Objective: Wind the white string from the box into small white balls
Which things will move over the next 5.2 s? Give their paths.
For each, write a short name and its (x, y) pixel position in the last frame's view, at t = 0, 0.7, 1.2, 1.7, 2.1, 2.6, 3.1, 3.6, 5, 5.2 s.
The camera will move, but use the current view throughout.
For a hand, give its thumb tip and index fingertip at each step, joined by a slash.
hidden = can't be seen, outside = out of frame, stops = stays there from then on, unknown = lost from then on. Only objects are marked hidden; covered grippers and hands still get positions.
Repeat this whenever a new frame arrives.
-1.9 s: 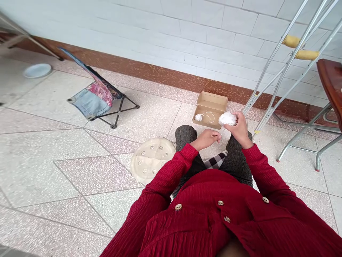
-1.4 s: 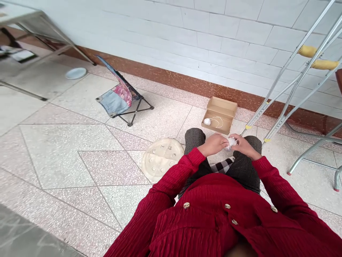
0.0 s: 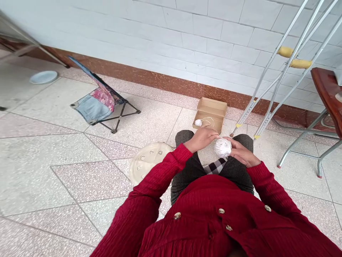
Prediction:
large white string ball: (223, 147) (220, 151) (230, 137) (235, 121) (219, 143) (217, 143) (221, 134) (218, 136) (213, 151) (210, 127)
left hand: (221, 137)/(219, 141) (221, 149)/(218, 151) (221, 139)/(220, 144) (224, 149)/(220, 156) (216, 136)/(217, 139) (211, 137)/(215, 137) (213, 144)/(214, 147) (215, 136)/(216, 131) (213, 152)/(215, 149) (212, 131)/(211, 127)
right hand: (225, 153)/(220, 140) (222, 154)/(217, 146) (234, 142)/(230, 132) (232, 126)/(239, 118) (221, 145)/(219, 139) (221, 142)/(216, 139) (224, 132)/(221, 130) (217, 139)/(219, 130) unknown

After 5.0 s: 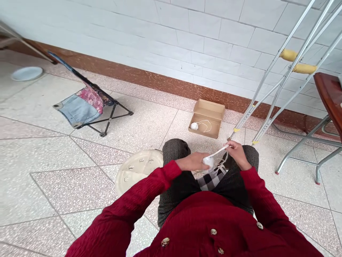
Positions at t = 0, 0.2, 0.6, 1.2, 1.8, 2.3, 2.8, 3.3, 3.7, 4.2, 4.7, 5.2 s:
large white string ball: (208, 163) (207, 134) (211, 131) (216, 127) stops
small white string ball: hidden hidden hidden hidden hidden hidden (227, 153) (220, 156) (216, 159) (215, 153) (220, 146) (224, 146)
left hand: (209, 166)/(210, 161) (208, 139)/(207, 134) (211, 126)/(212, 119) (216, 157)/(222, 153) (207, 133)/(210, 134) (203, 130)/(205, 132) (200, 135)/(203, 137) (215, 162)/(216, 168) (208, 140)/(210, 144) (212, 152)/(211, 155) (215, 160)/(214, 166) (218, 162)/(215, 169)

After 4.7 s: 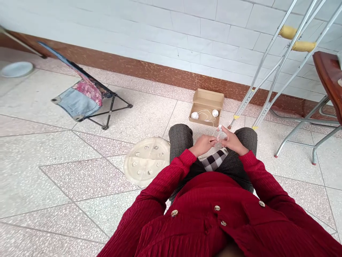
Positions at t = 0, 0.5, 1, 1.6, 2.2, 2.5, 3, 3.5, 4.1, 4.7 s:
small white string ball: (220, 127) (224, 125) (222, 126) (218, 133) (216, 133) (220, 127) (216, 137) (213, 145) (214, 140) (218, 127)
left hand: (216, 141)/(215, 146) (219, 142)/(216, 148) (215, 142)/(214, 148) (215, 141)/(215, 146) (213, 137)/(213, 143) (214, 136)/(213, 141) (214, 132)/(212, 137) (213, 135)/(212, 140) (213, 136)/(212, 141) (217, 137)/(215, 144)
right hand: (216, 141)/(217, 127) (223, 142)/(221, 125) (220, 146)/(218, 127) (217, 151)/(214, 134) (217, 150)/(213, 133) (223, 145)/(215, 129) (219, 150)/(211, 138) (217, 156)/(210, 147) (218, 155)/(211, 141) (219, 141)/(214, 128)

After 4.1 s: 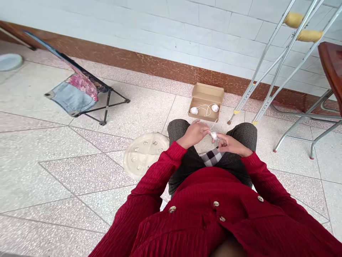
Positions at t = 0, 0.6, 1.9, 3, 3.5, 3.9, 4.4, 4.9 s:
small white string ball: (214, 136) (218, 122) (212, 137) (218, 133) (220, 127) (218, 129) (218, 133) (221, 125)
left hand: (212, 132)/(211, 137) (217, 132)/(215, 140) (210, 134)/(209, 140) (216, 137)/(220, 134) (218, 130)/(219, 133) (216, 129)/(217, 132) (213, 128)/(213, 130) (219, 136)/(217, 142)
right hand: (217, 151)/(210, 137) (219, 137)/(213, 123) (214, 150)/(210, 139) (216, 137)/(215, 139) (219, 129)/(221, 127) (221, 129)/(220, 127) (220, 134)/(221, 132) (222, 126)/(223, 126)

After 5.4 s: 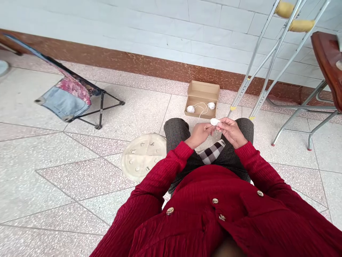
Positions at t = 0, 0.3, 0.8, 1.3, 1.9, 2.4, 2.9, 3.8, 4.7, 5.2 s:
small white string ball: (214, 122) (213, 131) (217, 131) (218, 126) (214, 131) (215, 123) (212, 119) (213, 120) (217, 127) (217, 124)
left hand: (213, 126)/(212, 134) (210, 131)/(209, 136) (215, 137)/(214, 142) (215, 138)/(213, 144) (211, 133)/(210, 139) (213, 133)/(211, 140) (213, 129)/(212, 137) (208, 133)/(206, 141) (211, 138)/(209, 143) (213, 138)/(211, 144)
right hand: (217, 125)/(218, 124) (212, 132)/(214, 131) (216, 132)/(219, 131) (218, 129)/(221, 128) (212, 132)/(216, 131) (215, 123)/(219, 122) (215, 120)/(218, 119) (214, 122)/(215, 119) (217, 130)/(219, 127) (218, 128)/(220, 125)

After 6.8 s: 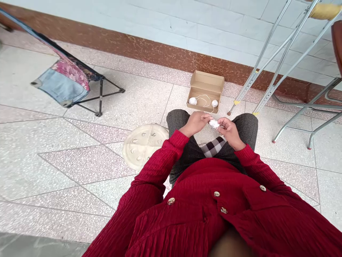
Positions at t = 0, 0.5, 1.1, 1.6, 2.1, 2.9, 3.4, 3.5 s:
small white string ball: (214, 124) (212, 126) (214, 123) (223, 117) (222, 123) (223, 120) (216, 129) (220, 122)
left hand: (212, 117)/(210, 124) (214, 120)/(213, 127) (211, 131)/(209, 134) (216, 133)/(211, 139) (214, 126)/(212, 133) (219, 138)/(215, 144) (214, 125)/(213, 132) (215, 128)/(213, 137)
right hand: (215, 127)/(217, 124) (214, 129)/(212, 123) (215, 127)/(216, 124) (222, 121)/(224, 119) (221, 125)/(222, 123) (222, 124)/(224, 123) (218, 131)/(219, 128) (221, 124)/(222, 122)

